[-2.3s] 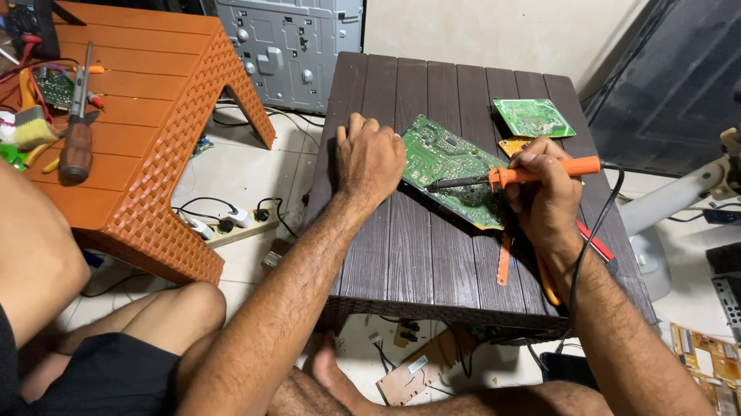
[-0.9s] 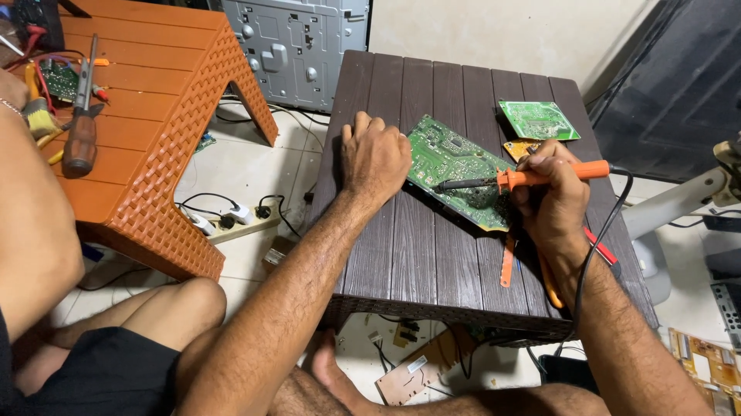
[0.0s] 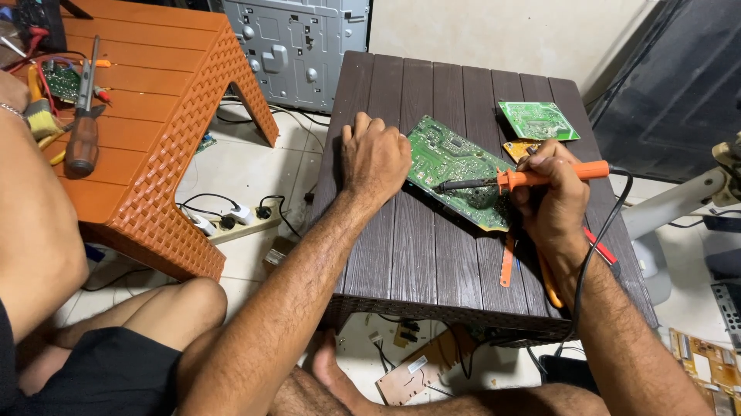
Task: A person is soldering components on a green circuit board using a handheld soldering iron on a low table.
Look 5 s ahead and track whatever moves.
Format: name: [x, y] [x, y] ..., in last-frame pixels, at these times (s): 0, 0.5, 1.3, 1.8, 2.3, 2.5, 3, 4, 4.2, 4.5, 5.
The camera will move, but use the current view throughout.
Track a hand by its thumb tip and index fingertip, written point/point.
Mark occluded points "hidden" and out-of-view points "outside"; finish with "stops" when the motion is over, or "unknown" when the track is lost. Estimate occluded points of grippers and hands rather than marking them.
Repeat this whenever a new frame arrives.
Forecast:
right hand: [537, 162]/[532, 172] [537, 161]/[531, 172] [537, 161]/[531, 172] [539, 159]/[535, 168] [538, 154]/[532, 166] [537, 151]/[531, 167] [539, 140]/[527, 168] stops

